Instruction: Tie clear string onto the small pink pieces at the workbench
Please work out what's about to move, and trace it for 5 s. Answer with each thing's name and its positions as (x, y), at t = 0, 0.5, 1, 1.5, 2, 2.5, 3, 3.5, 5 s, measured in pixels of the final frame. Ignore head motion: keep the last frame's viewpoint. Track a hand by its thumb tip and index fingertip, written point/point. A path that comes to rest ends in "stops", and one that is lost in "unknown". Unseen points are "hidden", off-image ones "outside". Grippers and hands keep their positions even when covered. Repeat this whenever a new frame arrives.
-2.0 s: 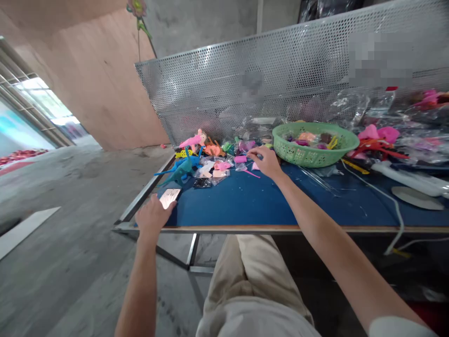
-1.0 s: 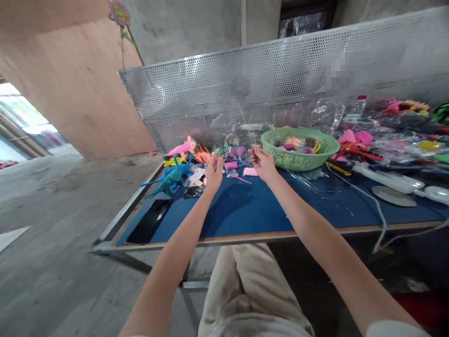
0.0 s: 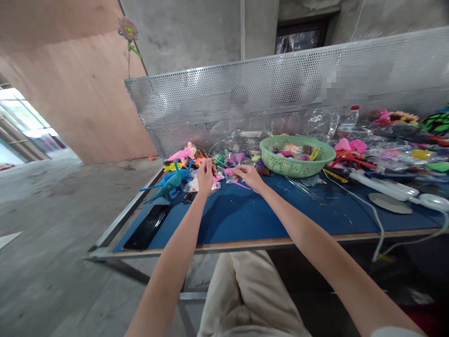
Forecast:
clear plastic string: (219, 150) (219, 149) (221, 148) (231, 152) (234, 163) (240, 177) (243, 179) (246, 189) (242, 195)
left hand: (211, 158)/(217, 161) (210, 159)/(216, 163) (212, 159)/(217, 163) (215, 162)/(216, 160) (234, 169)/(234, 166) (230, 169)/(231, 169) (225, 166)/(227, 168) (230, 169)/(233, 169) (229, 169)/(232, 168)
right hand: (232, 169)/(232, 173) (235, 163)/(236, 166) (238, 162)/(237, 163) (244, 158)/(247, 158) (241, 160)/(244, 160) (235, 164)/(236, 166) (237, 164)/(238, 166) (235, 168)/(236, 171) (231, 171)/(232, 173)

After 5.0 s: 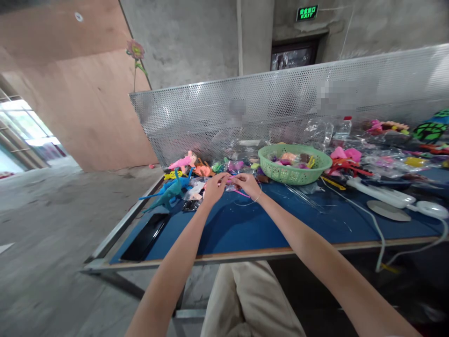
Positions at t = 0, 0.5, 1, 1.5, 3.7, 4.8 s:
clear plastic string: (242, 203) (245, 196) (245, 197) (236, 205) (231, 210) (231, 211)
right hand: (230, 179)/(232, 181) (232, 177)/(231, 180) (232, 179)/(233, 179) (232, 180)/(234, 177) (238, 224)/(228, 218) (246, 180)/(248, 182)

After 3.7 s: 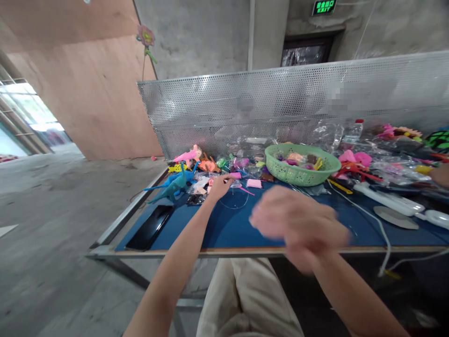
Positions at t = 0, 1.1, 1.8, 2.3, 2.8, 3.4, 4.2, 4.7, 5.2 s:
left hand: (232, 180)/(236, 179) (234, 182)/(236, 181) (229, 173)/(232, 175) (235, 177)/(237, 178) (238, 179)/(240, 176) (240, 179)/(241, 176) (239, 179)/(239, 179) (242, 181)/(240, 179) (243, 183)/(241, 182)
right hand: (252, 220)/(241, 214) (251, 178)/(254, 180) (252, 170)/(250, 166) (238, 183)/(235, 183) (239, 179)/(236, 181) (241, 177)/(239, 179) (242, 175)/(241, 176) stops

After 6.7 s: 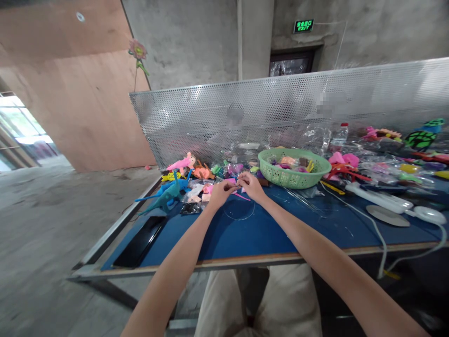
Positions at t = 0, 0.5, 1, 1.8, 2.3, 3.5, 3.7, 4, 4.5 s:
clear plastic string: (239, 213) (240, 213) (240, 212) (236, 204) (236, 205) (236, 185) (238, 184) stops
left hand: (239, 187)/(236, 190) (237, 189)/(236, 191) (235, 188)/(234, 190) (228, 179)/(227, 182) (230, 179)/(229, 181) (239, 187)/(238, 185) stops
right hand: (239, 182)/(239, 180) (235, 185)/(236, 186) (252, 173)/(248, 168) (267, 161)/(249, 172) (239, 175)/(235, 183) (237, 178)/(237, 181) (238, 178)/(238, 180) (240, 177)/(240, 178) (241, 175)/(241, 178)

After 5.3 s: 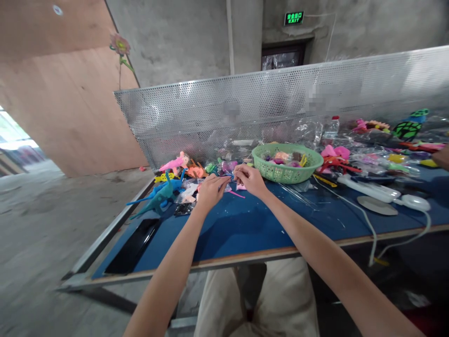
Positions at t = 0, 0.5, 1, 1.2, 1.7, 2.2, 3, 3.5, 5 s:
clear plastic string: (232, 178) (233, 179) (233, 180) (233, 180) (233, 179) (229, 180) (229, 188) (232, 201) (238, 211)
right hand: (235, 172)/(234, 174) (234, 173)/(234, 175) (233, 173)/(234, 177) (234, 173)/(234, 176) (233, 175)/(232, 177) (231, 182)/(229, 177) (230, 181)/(228, 183) (234, 173)/(232, 170) (233, 181)/(229, 181)

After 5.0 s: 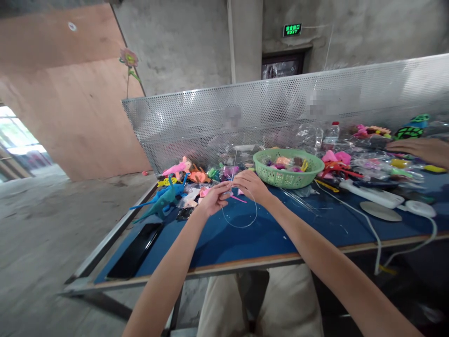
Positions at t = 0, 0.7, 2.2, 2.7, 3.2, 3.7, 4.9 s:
left hand: (232, 187)/(230, 186) (233, 187)/(229, 189) (230, 181)/(226, 187) (230, 181)/(226, 185) (230, 180)/(226, 182) (231, 182)/(227, 183) (227, 177)/(224, 180)

